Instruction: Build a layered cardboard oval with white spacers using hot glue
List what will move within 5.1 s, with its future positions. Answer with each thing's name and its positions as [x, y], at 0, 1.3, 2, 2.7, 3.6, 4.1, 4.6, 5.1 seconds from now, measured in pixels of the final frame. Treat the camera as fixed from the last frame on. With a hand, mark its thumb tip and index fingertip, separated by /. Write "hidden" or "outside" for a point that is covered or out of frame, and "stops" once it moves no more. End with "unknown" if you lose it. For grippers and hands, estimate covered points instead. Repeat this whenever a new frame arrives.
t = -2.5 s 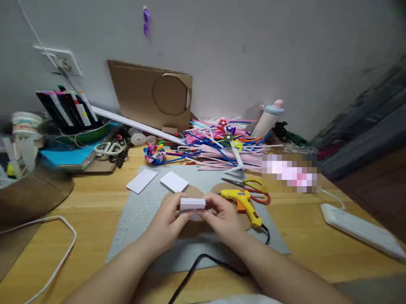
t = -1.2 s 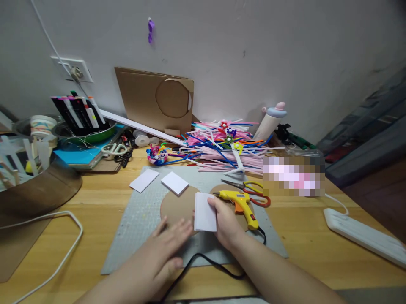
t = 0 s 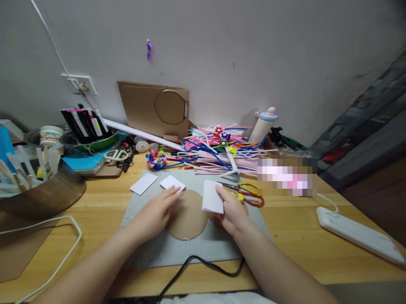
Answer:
thick white foam spacer block: [213, 197] [180, 214] [180, 214] [174, 220] [196, 192] [192, 182] stops
thick white foam spacer block: [173, 183] [177, 195] [178, 197] [179, 200] [177, 203] stops
left hand: [169, 206]/[183, 194] [180, 235]/[171, 198] [169, 239]/[165, 196] [174, 208]/[179, 197] [154, 188]/[158, 185] [175, 214]/[178, 202] stops
right hand: [214, 186]/[213, 188] [210, 226]/[200, 214] [208, 221]/[206, 225] [189, 233]/[184, 223] [202, 199]/[202, 195] [197, 197]/[196, 199] [200, 199]/[195, 200] [192, 187]/[191, 182]

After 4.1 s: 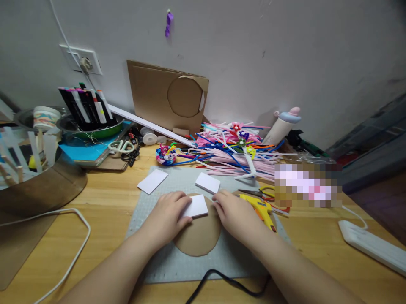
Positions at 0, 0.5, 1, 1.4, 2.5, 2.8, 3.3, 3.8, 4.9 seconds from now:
thick white foam spacer block: [207, 183] [207, 183] [203, 181] [196, 237] [199, 234] stops
left hand: [190, 219]/[194, 205] [191, 220]/[195, 206] [191, 220]/[195, 207] [181, 208]/[192, 214] [189, 230]/[188, 219] [189, 229]/[188, 218] [190, 229]/[188, 218] [189, 212]/[190, 216] [190, 245]/[194, 211]
right hand: [217, 201]/[213, 203] [221, 205]/[213, 205] [207, 188]/[206, 182] [212, 244]/[203, 244] [234, 226]/[224, 224] outside [208, 247]/[200, 244] [202, 245]/[202, 251] [224, 224]/[217, 218]

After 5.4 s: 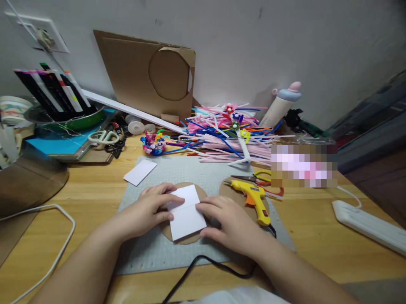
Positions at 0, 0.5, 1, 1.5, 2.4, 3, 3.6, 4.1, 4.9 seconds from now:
thick white foam spacer block: [187, 221] [183, 223] [194, 241] [194, 161] stops
yellow hot glue gun: [254, 196] [254, 196] [254, 196] [254, 196] [276, 191] [228, 190] [235, 191] [234, 193] [232, 196]
left hand: [172, 214]/[183, 203] [164, 200]/[183, 202] [174, 205]/[183, 204] [176, 207]/[183, 204] [179, 209]/[182, 204] [170, 188]/[184, 179] [174, 192]/[185, 179] [173, 194]/[178, 178] [175, 198]/[181, 176]
right hand: [203, 236]/[197, 210] [185, 241]/[184, 213] [207, 256]/[201, 236] [198, 167]/[201, 162] [270, 207]/[260, 198] [227, 198]/[214, 201] [226, 196]/[225, 211] unknown

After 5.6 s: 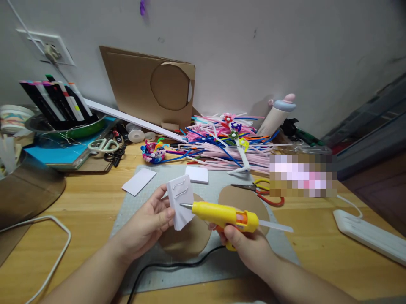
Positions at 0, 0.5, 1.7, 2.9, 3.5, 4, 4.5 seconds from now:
thick white foam spacer block: [181, 202] [179, 199] [172, 197] [168, 193] [180, 207] [182, 213] [175, 202]
yellow hot glue gun: [226, 217] [232, 210] [232, 207] [232, 207] [239, 203] [237, 205] [231, 213]
left hand: [175, 208]/[178, 185] [175, 210]/[179, 184] [173, 211]/[177, 188] [167, 207]/[171, 184] [170, 212]/[183, 197] [172, 218]/[185, 196] [165, 207]/[177, 187]
right hand: [224, 224]/[213, 221] [223, 217]/[226, 230] [225, 210]/[227, 222] [224, 208]/[230, 227] [231, 205]/[224, 207] [228, 209]/[227, 220] [221, 220]/[223, 231]

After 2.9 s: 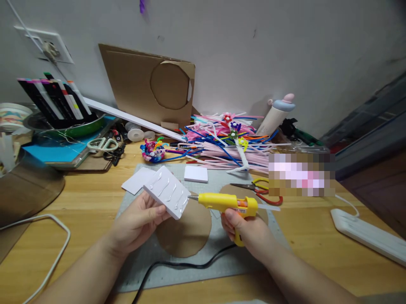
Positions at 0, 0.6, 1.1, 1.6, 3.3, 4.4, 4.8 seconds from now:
thick white foam spacer block: [167, 192] [179, 206] [181, 212] [174, 201] [163, 190] [176, 199] [187, 210]
brown cardboard oval: [183, 225] [183, 225] [183, 225] [183, 225] [183, 225] [190, 228] [192, 234]
yellow hot glue gun: [231, 205] [238, 201] [236, 204] [230, 212] [263, 213] stops
left hand: [166, 206]/[171, 183] [169, 211]/[183, 195] [171, 216]/[185, 195] [164, 206]/[176, 185] [156, 187]/[164, 173] [171, 212]/[173, 189] [175, 221]/[190, 210]
right hand: [223, 206]/[229, 226] [230, 204]/[223, 205] [227, 207]/[226, 218] [220, 218]/[222, 229] [264, 205]/[280, 224] [207, 205]/[201, 196] [211, 212]/[200, 195]

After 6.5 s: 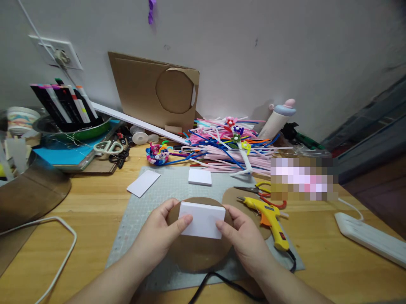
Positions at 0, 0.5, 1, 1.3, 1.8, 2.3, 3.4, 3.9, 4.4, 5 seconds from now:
thick white foam spacer block: [202, 220] [202, 222] [202, 221] [202, 222] [203, 222] [202, 223] [206, 223] [204, 224] [203, 227] [207, 214]
left hand: [194, 214]/[188, 214] [195, 214]/[189, 215] [196, 215]/[187, 216] [195, 217]/[187, 216] [195, 216]/[186, 217] [194, 215]/[187, 217] [188, 215]/[192, 198] [193, 221]/[191, 199] [197, 225]/[190, 205] [191, 209]/[190, 202]
right hand: [215, 220]/[211, 210] [216, 221]/[211, 212] [217, 220]/[211, 212] [216, 220]/[211, 212] [216, 221]/[211, 213] [216, 223]/[212, 211] [213, 224]/[214, 219] [210, 225]/[213, 218] [210, 227]/[213, 222] [219, 214]/[217, 207]

